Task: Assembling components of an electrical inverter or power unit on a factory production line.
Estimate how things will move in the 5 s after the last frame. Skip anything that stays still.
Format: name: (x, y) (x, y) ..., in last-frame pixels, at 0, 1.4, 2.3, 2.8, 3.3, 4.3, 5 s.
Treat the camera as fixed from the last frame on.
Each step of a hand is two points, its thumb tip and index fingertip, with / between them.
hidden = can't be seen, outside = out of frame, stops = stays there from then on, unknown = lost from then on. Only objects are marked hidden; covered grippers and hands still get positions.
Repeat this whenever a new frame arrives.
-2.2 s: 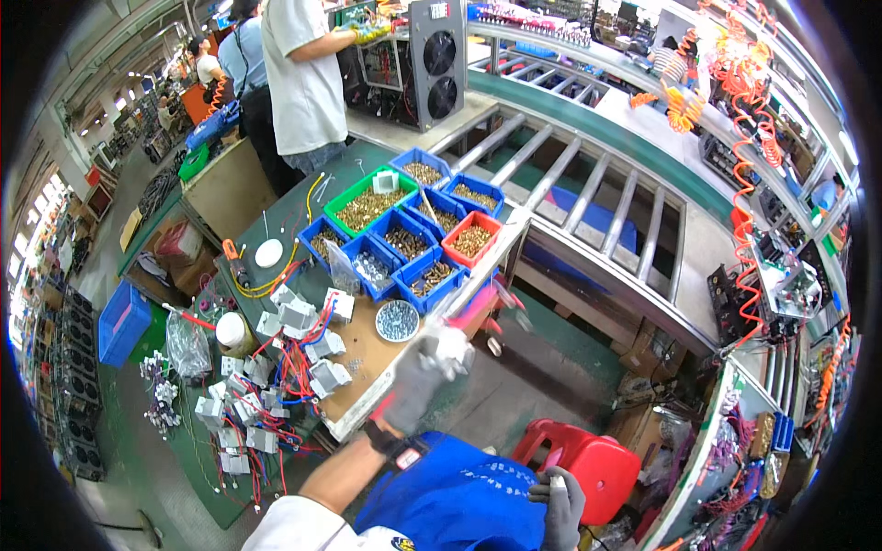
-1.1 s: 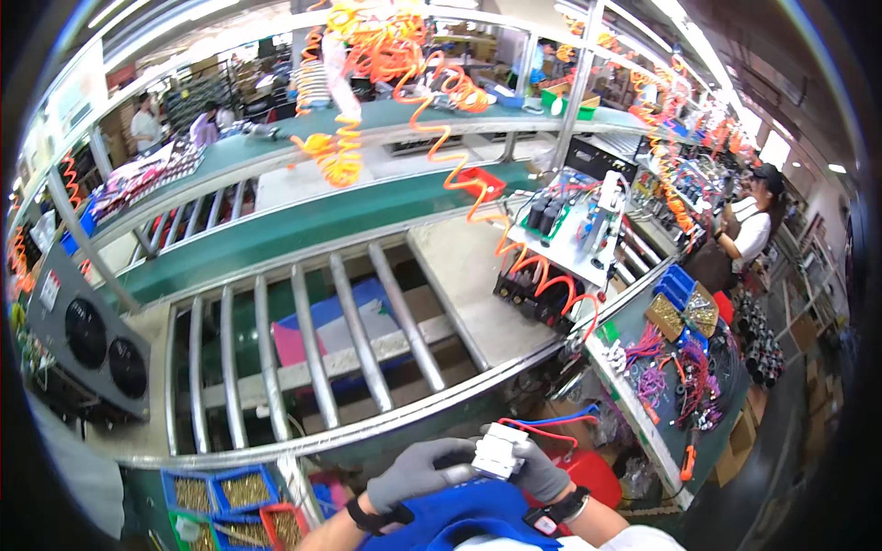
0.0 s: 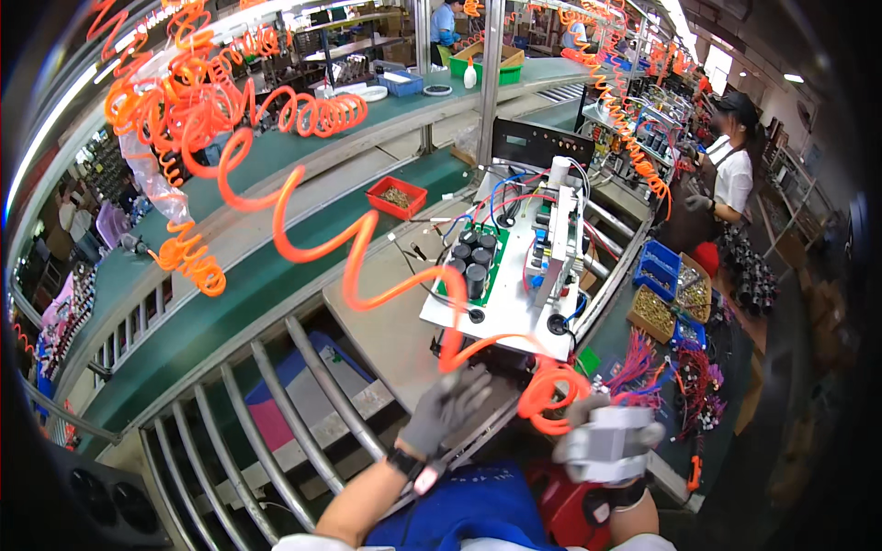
white circuit breaker with wires: (609, 445) (676, 342) (523, 265) (474, 290) (614, 297) hidden hidden
inverter chassis with circuit boards: (507, 262) (380, 371) (312, 408) (318, 392) (317, 407) (311, 408) (321, 400)
orange coiled air hose: (358, 255) (523, 254) (349, 193) (330, 208) (397, 279) stops
left hand: (453, 377)/(475, 365) (324, 460)/(345, 458) (291, 544)/(269, 540) (268, 522)/(253, 519) (260, 540)/(249, 538) (264, 533)/(253, 532) (256, 526)/(249, 522)
right hand: (661, 429)/(584, 411) (713, 343)/(676, 296) (554, 248)/(523, 243) (476, 272)/(461, 276) (645, 286)/(611, 276) (511, 389)/(499, 359) (428, 315)/(433, 311)

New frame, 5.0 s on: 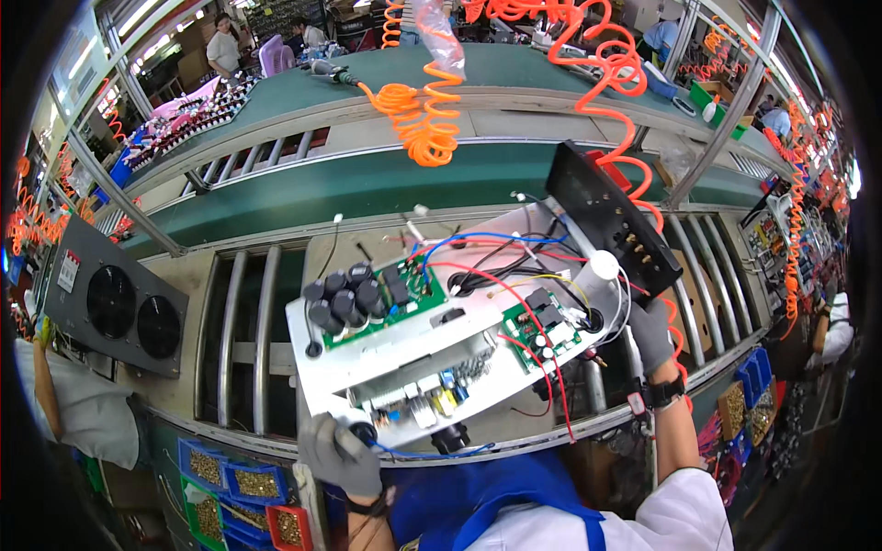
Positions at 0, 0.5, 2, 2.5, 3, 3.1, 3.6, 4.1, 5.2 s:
inverter chassis with circuit boards: (469, 324) (438, 295) (435, 290) (404, 316) (319, 335) (319, 332) (323, 333) (319, 326) (372, 331)
left hand: (337, 431)/(330, 422) (286, 243)/(284, 236) (478, 464)/(458, 449) (313, 510)/(345, 479) (158, 358)/(193, 368) (158, 358)/(192, 370) (157, 408)/(167, 386) (209, 437)/(210, 419) (210, 385)/(197, 372)
right hand: (624, 301)/(624, 299) (510, 416)/(535, 389) (620, 287)/(595, 306) (577, 365)/(556, 410) (322, 469)/(320, 475) (340, 477)/(340, 477) (466, 184)/(472, 184) (472, 235)/(476, 240) (542, 371)/(541, 370)

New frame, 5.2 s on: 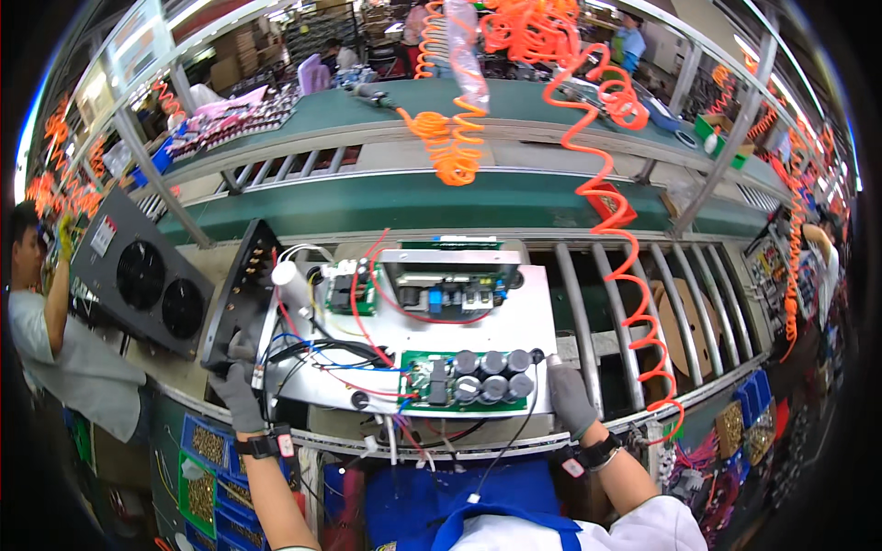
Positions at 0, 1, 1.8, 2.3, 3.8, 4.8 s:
inverter chassis with circuit boards: (393, 331) (381, 353) (385, 339) stops
blue wire with pink terminal: hidden (559, 192) (478, 254) (438, 198) (481, 288) (490, 284)
long red wire: (427, 320) (427, 320) (427, 320) (427, 320) (427, 320) (477, 316)
left hand: (234, 362)/(223, 349) (229, 376)/(222, 364) (466, 228)/(454, 217) (433, 167)/(434, 167) (515, 317)/(511, 331) (464, 337)/(458, 335)
right hand: (546, 371)/(545, 372) (563, 199)/(546, 214) (514, 270)/(500, 259) (481, 211)/(464, 201) (522, 270)/(515, 270) (507, 306)/(513, 321)

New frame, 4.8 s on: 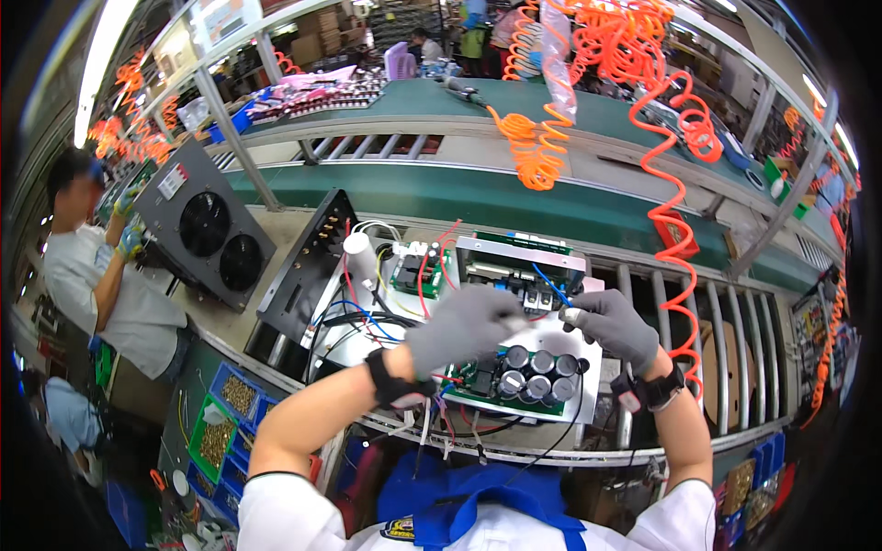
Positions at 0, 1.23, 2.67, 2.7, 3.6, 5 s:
long red wire: (535, 318) (417, 291) (464, 312) (464, 313) (443, 328) (454, 332)
left hand: (522, 333)/(516, 330) (361, 308)/(369, 289) (426, 358)/(426, 355) (425, 360)/(425, 356) (412, 374)/(415, 365) (403, 387)/(418, 376)
right hand: (567, 311)/(569, 327) (443, 314)/(432, 290) (479, 301)/(484, 299) (477, 303)/(482, 301) (445, 319)/(453, 315) (451, 323)/(461, 328)

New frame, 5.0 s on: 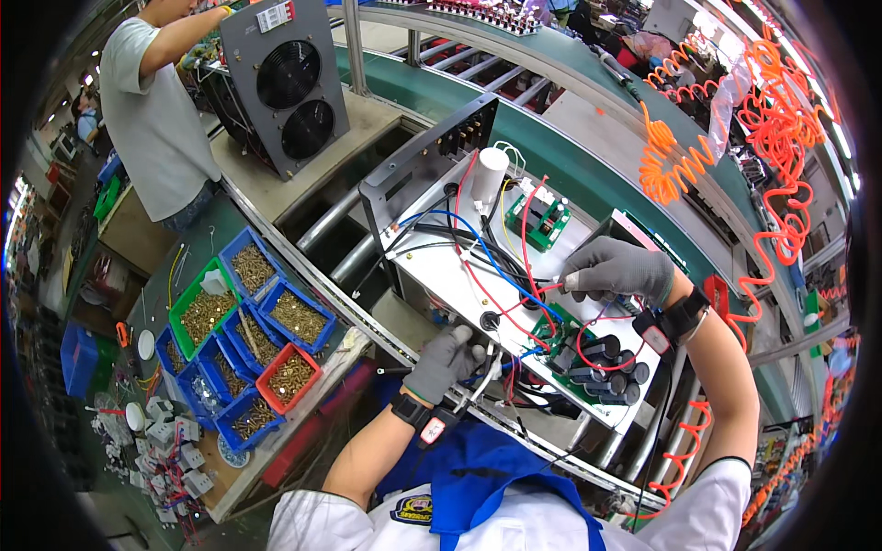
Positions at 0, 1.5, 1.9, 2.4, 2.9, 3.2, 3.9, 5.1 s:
long red wire: (537, 293) (524, 307) (520, 306) (525, 311) (566, 312) stops
left hand: (462, 329)/(481, 323) (459, 317)/(472, 308) (468, 331)/(484, 321) (437, 337)/(446, 330) (337, 372)/(340, 369) (412, 333)/(407, 301) (645, 296)/(635, 310) (310, 360)/(304, 353)
right hand: (566, 288)/(565, 296) (557, 294)/(561, 294) (544, 295)/(547, 298) (558, 304)/(551, 292) (684, 366)/(687, 346) (613, 391)/(645, 373) (603, 378)/(634, 362) (572, 493)/(586, 483)

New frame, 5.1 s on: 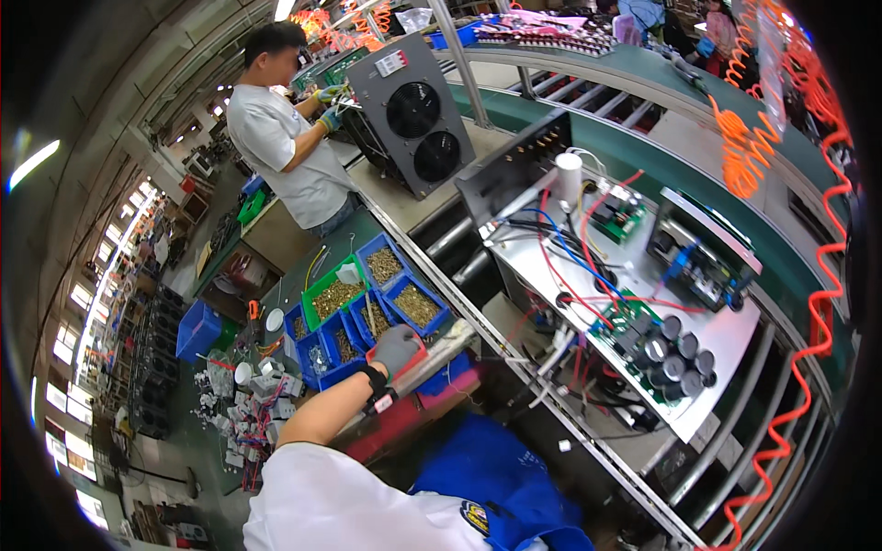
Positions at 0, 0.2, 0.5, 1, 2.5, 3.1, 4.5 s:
blue wire with pink terminal: (678, 262) (678, 262) (678, 262) (678, 262) (678, 262) (678, 262) (702, 245)
silver pneumatic screwdriver: hidden hidden hidden (540, 452) (558, 490) (621, 521) (693, 415)
left hand: (418, 340)/(415, 336) (367, 309)/(364, 306) (352, 305)/(347, 301) (337, 304)/(337, 303) (568, 310)/(573, 340) (647, 353)/(634, 371) (711, 277)/(712, 283)
right hand: (634, 532)/(652, 524) (596, 482)/(616, 473) (540, 430)/(564, 421) (548, 485)/(531, 434) (526, 537)/(561, 453) outside/(615, 490) (690, 426)/(694, 386)

